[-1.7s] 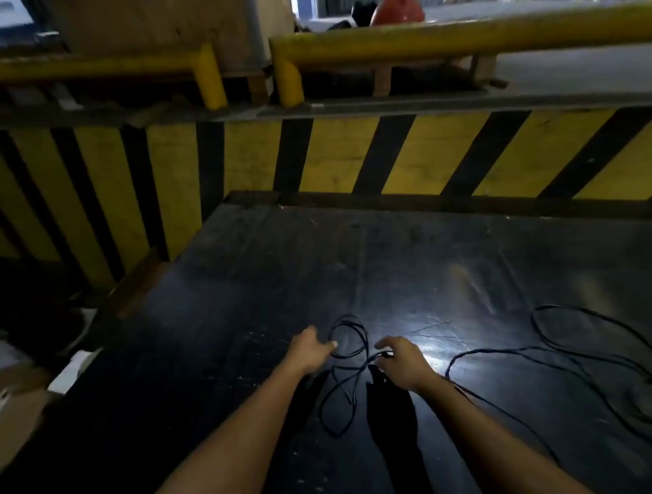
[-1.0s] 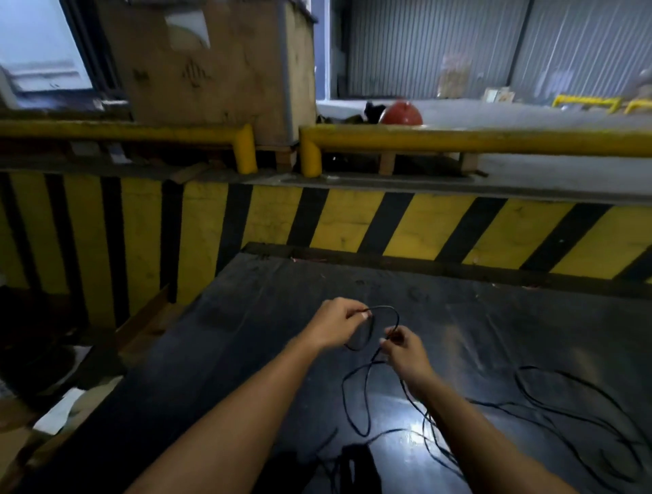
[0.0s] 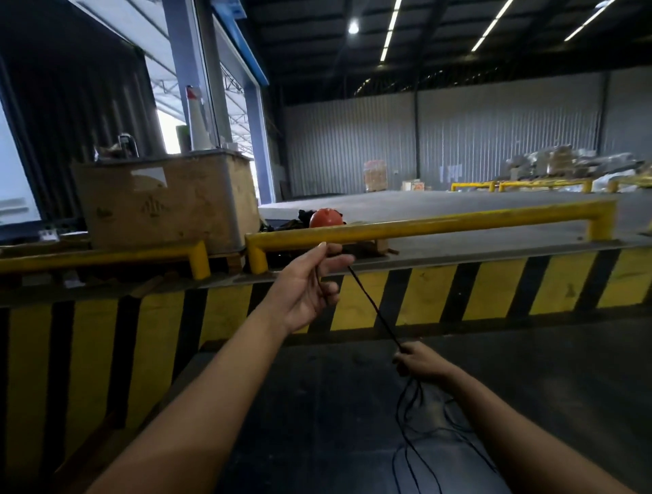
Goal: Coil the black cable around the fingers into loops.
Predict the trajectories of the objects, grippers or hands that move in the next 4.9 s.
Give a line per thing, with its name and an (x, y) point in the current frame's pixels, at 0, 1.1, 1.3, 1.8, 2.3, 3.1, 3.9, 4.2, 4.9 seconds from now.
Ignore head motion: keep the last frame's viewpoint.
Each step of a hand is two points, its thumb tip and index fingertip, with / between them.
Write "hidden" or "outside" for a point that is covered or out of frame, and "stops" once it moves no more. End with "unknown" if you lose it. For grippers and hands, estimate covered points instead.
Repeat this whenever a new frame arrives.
black cable: (405, 372) (409, 318) (390, 346) (456, 369) (392, 322) (420, 334) (424, 378) (423, 296) (427, 365)
left hand: (324, 245)/(342, 249) (402, 312)/(428, 318) (378, 265)/(396, 257) (393, 343)/(390, 352) (386, 260)/(407, 254) (433, 291)/(460, 293) (445, 345)/(468, 361) (416, 261)/(443, 251) (447, 330)/(471, 335)
right hand: (394, 355)/(393, 363) (421, 311)/(422, 325) (382, 397)/(397, 413) (426, 331)/(426, 333) (386, 411)/(391, 421) (434, 352)/(425, 364) (448, 325)/(452, 333) (414, 395)/(422, 413) (467, 316)/(465, 329)

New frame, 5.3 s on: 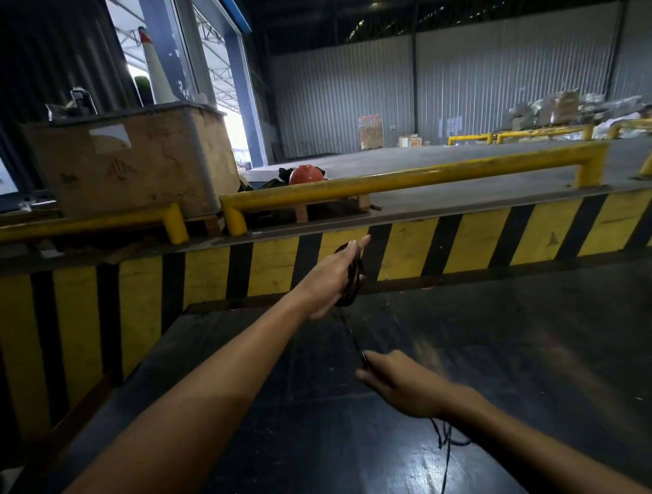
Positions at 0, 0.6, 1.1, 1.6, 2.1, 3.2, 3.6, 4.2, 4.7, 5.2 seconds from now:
black cable: (351, 280) (367, 322) (359, 258) (327, 316) (347, 236) (369, 258) (309, 332) (355, 296) (348, 371) (330, 442)
left hand: (355, 242)/(369, 233) (381, 283)/(407, 292) (341, 225)/(366, 213) (352, 293)/(350, 317) (329, 196)/(364, 187) (376, 214)/(394, 218) (342, 303)/(341, 327) (358, 261)/(371, 262) (362, 327)/(371, 367) (341, 363)/(323, 420)
right hand: (354, 372)/(370, 378) (408, 265)/(407, 268) (363, 340)/(367, 355) (388, 260)/(389, 259) (353, 292)/(348, 305) (332, 364)/(344, 380) (400, 305)/(404, 315) (338, 358)/(348, 367) (369, 333)/(370, 345) (358, 391)/(349, 413)

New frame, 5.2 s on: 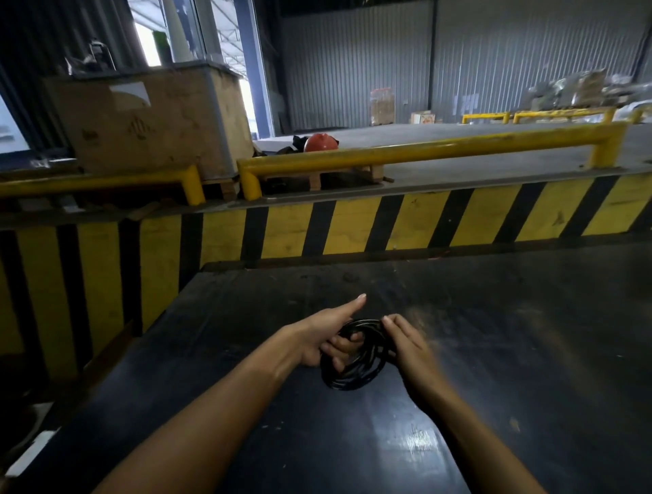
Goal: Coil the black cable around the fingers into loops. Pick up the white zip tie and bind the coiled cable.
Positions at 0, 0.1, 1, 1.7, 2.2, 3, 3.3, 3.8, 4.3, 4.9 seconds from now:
black cable: (357, 354) (347, 367) outside (330, 464) (348, 426) (342, 386) (343, 376) (353, 375) (359, 375) (366, 384)
white tie with black strap: hidden hidden outside (373, 452) (373, 396) (376, 355) (355, 373) (352, 361) (365, 350) (378, 348)
left hand: (367, 295)/(352, 336) (360, 311)/(349, 350) (302, 484)/(306, 493) (359, 417)/(362, 431) (371, 373)/(371, 396) (336, 339)/(344, 341) (336, 333)/(334, 344) (349, 331)/(354, 336) (353, 326)/(361, 334) (361, 335)/(366, 337)
right hand: (381, 318)/(372, 334) (375, 333)/(367, 350) outside (376, 442)/(372, 438) (372, 390)/(379, 388) (394, 353)/(395, 366) (363, 362)/(368, 372) (359, 365)/(362, 367) (374, 362)/(375, 368) (380, 360)/(383, 364)

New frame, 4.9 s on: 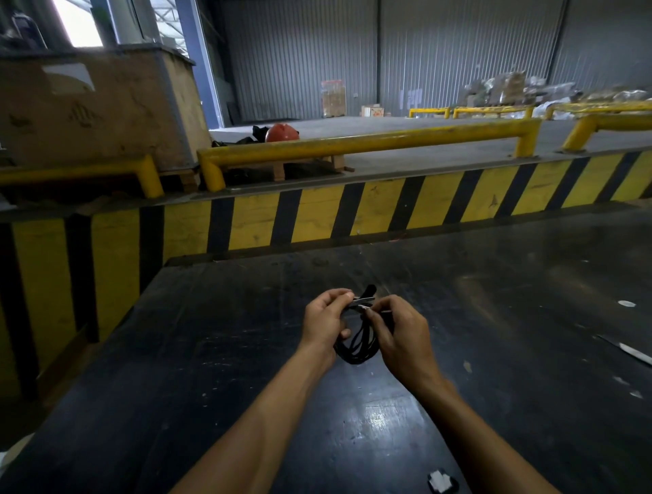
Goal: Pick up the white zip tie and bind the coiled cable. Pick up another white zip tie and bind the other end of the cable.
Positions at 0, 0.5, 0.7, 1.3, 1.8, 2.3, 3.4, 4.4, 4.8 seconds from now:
black cable: (358, 332) (363, 340) (361, 341) (364, 374) (367, 379) (335, 421) (336, 424) (372, 273) (371, 276)
white tie with black strap: (365, 303) (368, 307) (369, 309) (371, 341) (378, 349) (349, 421) (354, 427) (388, 286) (389, 291)
white tie with black strap: (441, 482) (441, 482) (441, 482) (441, 482) (441, 482) (441, 482) (420, 454) (393, 244) (403, 231)
left hand: (350, 294)/(354, 295) (354, 303)/(357, 300) (356, 304)/(360, 300) (367, 324)/(374, 340) (369, 349)/(366, 353) (340, 411)/(330, 394) (340, 420)/(345, 399) (385, 254)/(383, 258) (383, 251)/(385, 254)
right hand: (368, 311)/(371, 314) (376, 304)/(379, 310) (375, 306)/(380, 312) (374, 333)/(381, 320) (376, 343)/(375, 349) (428, 446)/(435, 439) (414, 449)/(424, 470) (397, 244)/(390, 235) (419, 236)/(405, 226)

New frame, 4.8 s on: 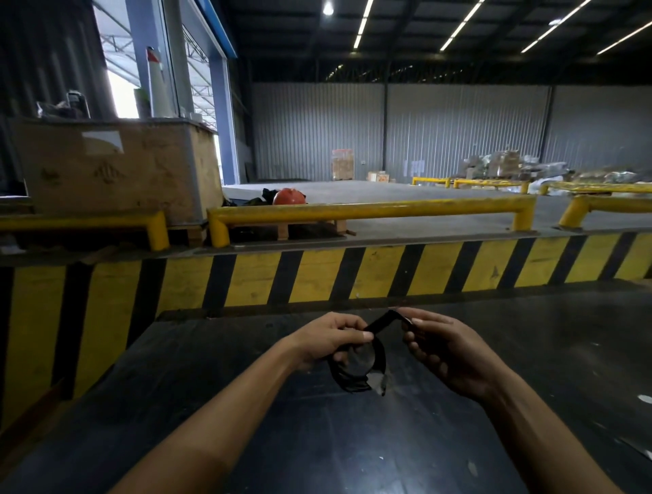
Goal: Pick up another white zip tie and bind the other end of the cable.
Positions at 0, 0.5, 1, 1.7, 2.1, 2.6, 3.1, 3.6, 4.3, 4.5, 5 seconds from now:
black cable: (358, 363) (375, 367) (380, 354) (396, 366) (397, 380) (391, 387) (387, 385) (387, 397) (391, 408) (381, 415) (364, 450)
white tie with black strap: (377, 382) (399, 393) (392, 386) (403, 404) (399, 418) (391, 423) (390, 420) (393, 426) (396, 439) (380, 451) (345, 480)
white tie with black strap: (391, 318) (384, 326) (409, 313) (402, 313) (396, 325) (399, 333) (392, 351) (384, 366) (390, 375) (391, 387) (375, 428)
left hand: (371, 335)/(373, 339) (379, 300)/(383, 322) (370, 321)/(374, 329) (389, 324)/(397, 332) (395, 332)/(402, 351) (396, 336)/(403, 355) (386, 334)/(390, 361) (383, 348)/(386, 366) (389, 355)/(393, 374) (391, 362)/(391, 384) (368, 404)/(371, 420)
right hand: (409, 322)/(395, 310) (377, 349)/(380, 314) (405, 333)/(406, 305) (402, 312)/(394, 306) (395, 318)/(387, 316) (402, 330)/(395, 328) (399, 351)/(390, 344) (391, 383)/(383, 373) (391, 389)/(384, 378) (398, 375)/(396, 373) (378, 426)/(375, 429)

